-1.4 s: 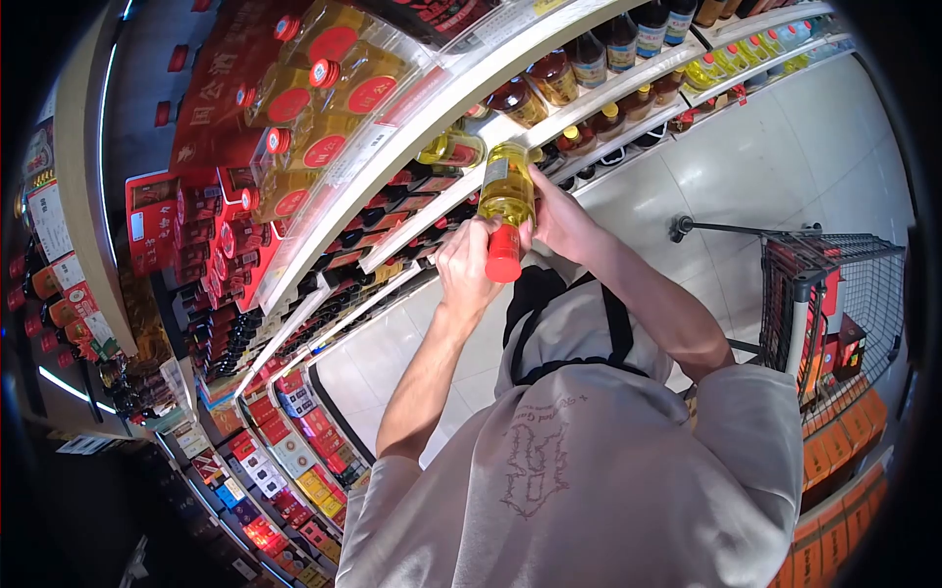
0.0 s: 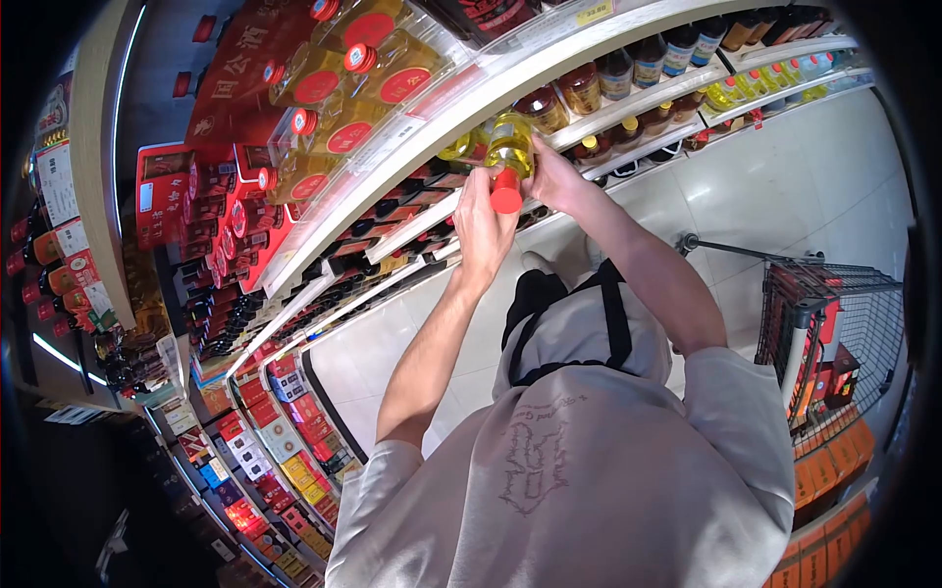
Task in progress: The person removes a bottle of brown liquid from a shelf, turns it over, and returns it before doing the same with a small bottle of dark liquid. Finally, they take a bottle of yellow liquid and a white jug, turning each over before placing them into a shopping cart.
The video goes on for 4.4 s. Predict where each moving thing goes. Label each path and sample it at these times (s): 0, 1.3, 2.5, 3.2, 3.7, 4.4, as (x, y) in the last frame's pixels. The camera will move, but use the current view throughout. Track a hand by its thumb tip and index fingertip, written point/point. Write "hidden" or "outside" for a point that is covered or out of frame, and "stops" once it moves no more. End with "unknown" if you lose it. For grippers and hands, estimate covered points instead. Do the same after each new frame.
small yellow liquor bottle with red cap: (509, 156) (501, 134) (510, 133) (502, 127) stops
left hand: (515, 191)/(498, 173) (508, 139)/(488, 141) (501, 118)/(483, 111) (505, 152)/(480, 134) (535, 289)/(543, 281) (521, 391)/(531, 383)
right hand: (536, 134)/(509, 140) (530, 129)/(505, 148) (527, 127)/(503, 144) (536, 163)/(520, 176) (625, 246)/(611, 248) (607, 353)/(593, 351)

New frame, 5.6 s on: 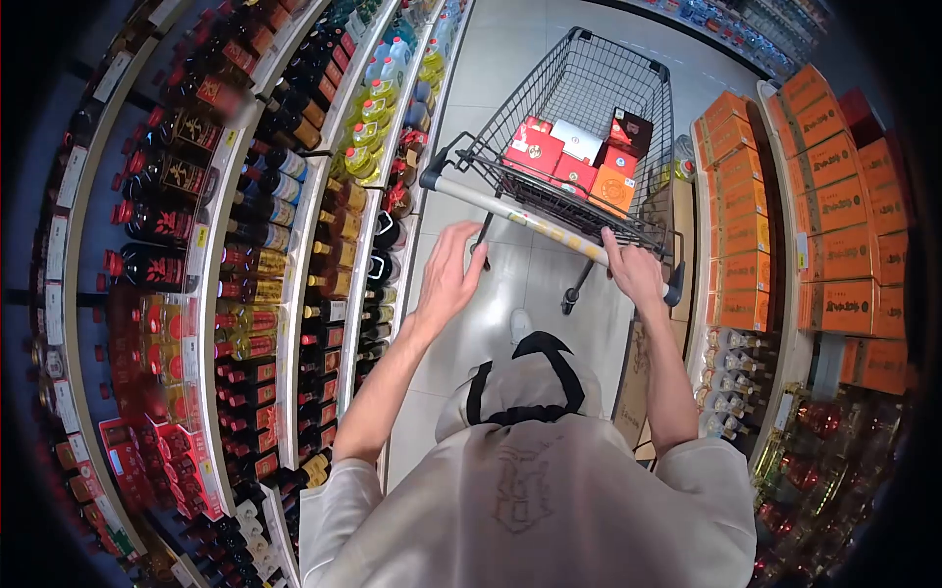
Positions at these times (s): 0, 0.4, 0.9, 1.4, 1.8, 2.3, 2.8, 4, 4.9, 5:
wire shopping cart: (577, 147) (578, 138) (574, 113) (569, 86) (567, 67) (567, 49) (561, 31) (542, 20) stops
left hand: (482, 245)/(479, 229) (513, 177)/(494, 195) (522, 145)/(500, 161) (526, 87)/(515, 103) (529, 52)/(522, 65) (533, 21)/(525, 34) (538, 6)/(531, 15) (417, 80)/(412, 81) (385, 95)/(382, 103) (384, 91)/(382, 99)
right hand: (608, 235)/(617, 275) (609, 226)/(615, 258) (613, 179)/(618, 200) (606, 107)/(621, 131) (617, 68)/(625, 81) (590, 30)/(595, 39) (541, 4)/(537, 5) outside (435, 35)/(430, 39) (436, 36)/(431, 39)

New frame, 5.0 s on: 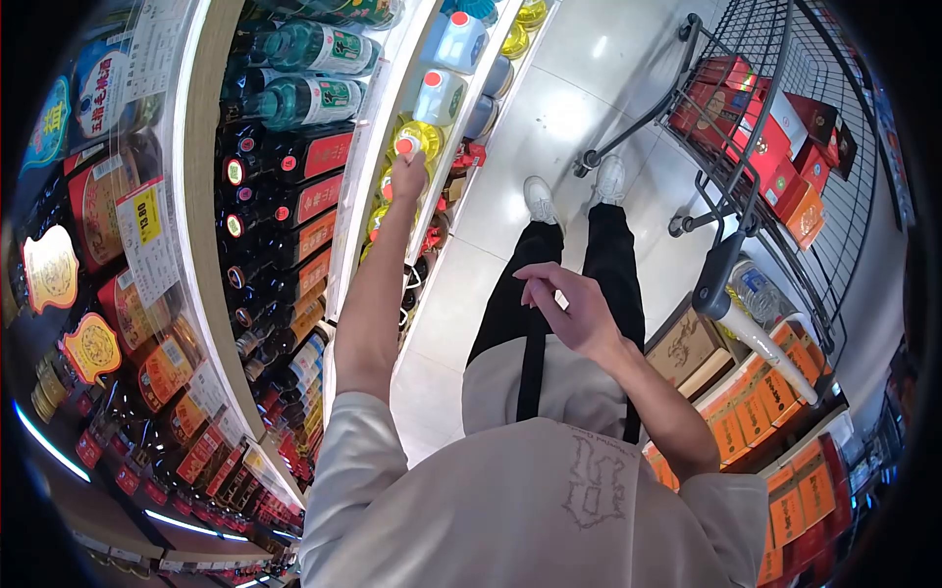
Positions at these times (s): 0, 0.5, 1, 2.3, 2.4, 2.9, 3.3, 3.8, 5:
large plastic bottle of yellow liquid: (417, 143) (412, 146) (456, 182) (457, 385) (450, 406) (483, 449) (488, 439) (445, 468) (436, 440)
left hand: (425, 153)/(420, 161) (407, 154)/(412, 160) (437, 201)/(452, 196) (276, 407)/(361, 265) (249, 397)/(356, 282) (294, 479)/(353, 390) (300, 482)/(359, 394) (356, 541)/(342, 414) (306, 460)/(337, 341)
right hand: (536, 287)/(524, 277) (548, 294)/(537, 281) (549, 283)/(541, 270) (592, 367)/(500, 321) (577, 405)/(493, 338) (638, 427)/(488, 374) (631, 408)/(524, 345) (562, 508)/(532, 374) (569, 517)/(537, 348)

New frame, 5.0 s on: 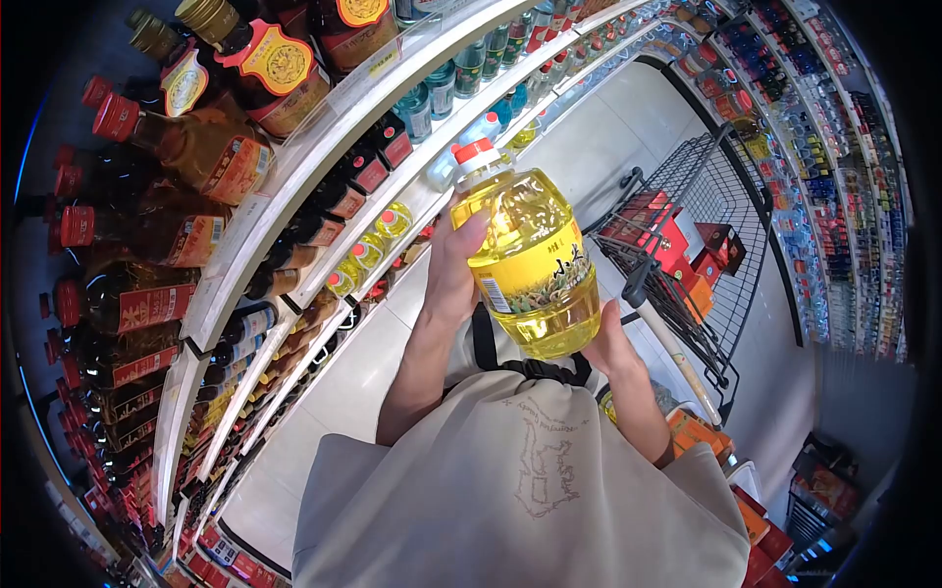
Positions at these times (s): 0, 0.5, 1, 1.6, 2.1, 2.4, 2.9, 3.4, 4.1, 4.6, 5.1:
large plastic bottle of yellow liquid: (527, 259) (544, 268) (571, 257) (563, 266) (560, 269) (559, 269) (539, 288) (541, 301) (539, 285) (522, 262) (465, 316)
left hand: (476, 214)/(499, 181) (506, 236)/(527, 190) (520, 222)/(520, 187) (495, 227)/(510, 206) (493, 236)/(504, 209) (494, 237)/(509, 214) (505, 255)/(523, 218) (506, 289)/(537, 228) (456, 278)/(491, 203) (503, 277)/(503, 221) (376, 279)/(532, 266)
right hand: (611, 303)/(555, 260) (615, 265)/(513, 282) (634, 282)/(562, 268) (629, 303)/(571, 279) (619, 312)/(573, 280) (620, 311)/(573, 281) (576, 358)/(573, 266) (565, 367)/(580, 267) (563, 362)/(593, 266) (547, 326)/(592, 257) (556, 213)/(498, 189)

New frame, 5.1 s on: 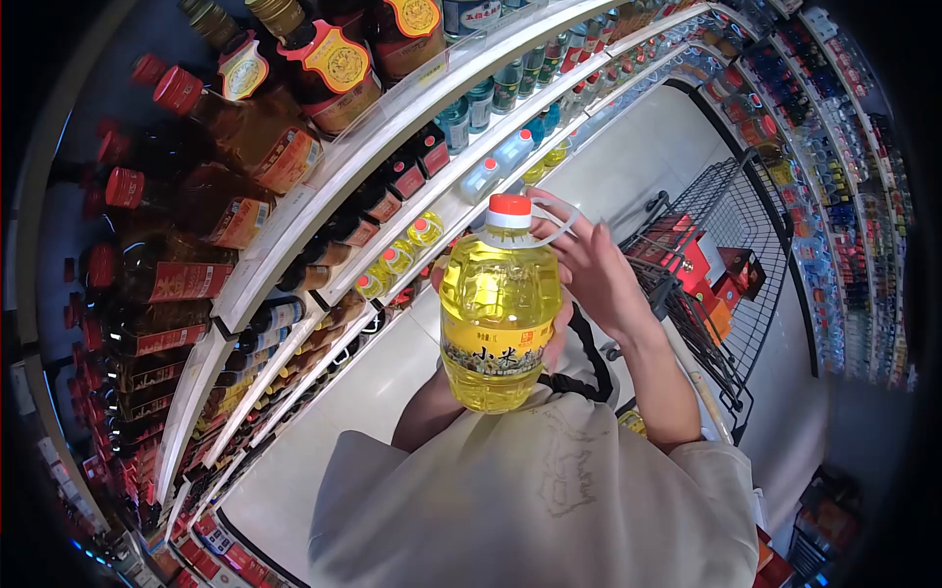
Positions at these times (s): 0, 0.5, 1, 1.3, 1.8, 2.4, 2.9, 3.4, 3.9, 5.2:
large plastic bottle of yellow liquid: (499, 312) (506, 312) (523, 268) (519, 267) (515, 277) (524, 285) (588, 312) (673, 314) (744, 317) (725, 237)
left hand: (417, 271)/(564, 269) (415, 293)/(541, 275) (493, 243)/(525, 229) (498, 247)/(518, 231) (517, 274)/(501, 237) (561, 334)/(507, 248) (630, 369)/(619, 245) (718, 372)/(728, 264) (792, 319)/(788, 283) (749, 244)/(744, 227)
right hand: (588, 219)/(535, 196) (561, 244)/(561, 208) (569, 170)/(548, 185) (562, 179)/(533, 187) unknown

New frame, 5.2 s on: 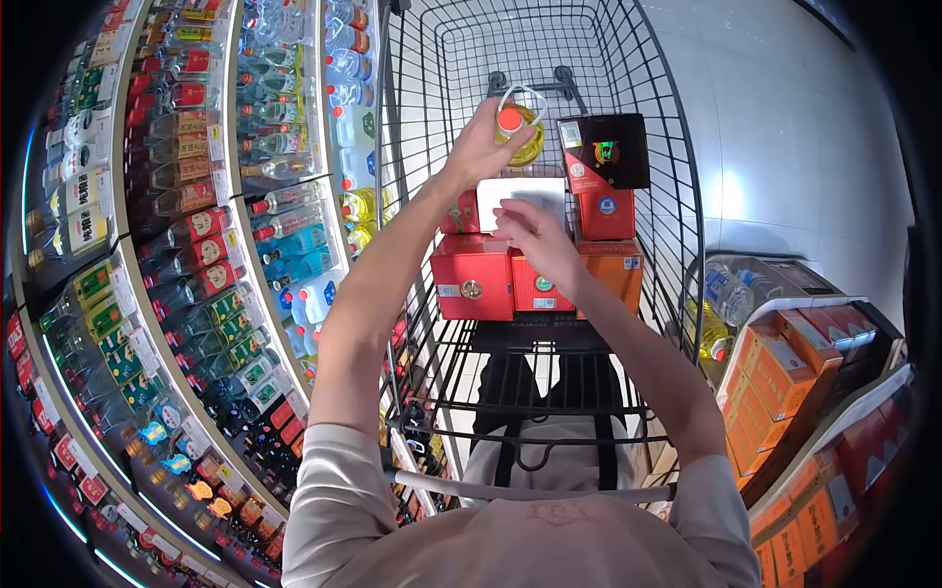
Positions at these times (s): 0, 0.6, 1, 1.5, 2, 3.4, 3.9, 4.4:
left hand: (532, 131)/(508, 104) (538, 144)/(518, 116) (536, 163)/(509, 118) (398, 361)/(408, 352) (357, 506)/(361, 507) (339, 371)/(329, 363) (323, 350)/(318, 349) (321, 348)/(309, 344)
right hand: (499, 219)/(500, 200) (501, 248)/(500, 236) (500, 252)/(499, 241) (422, 342)/(420, 327) (335, 497)/(332, 492) (335, 432)/(332, 429) (349, 413)/(346, 409) (347, 407)/(345, 403)

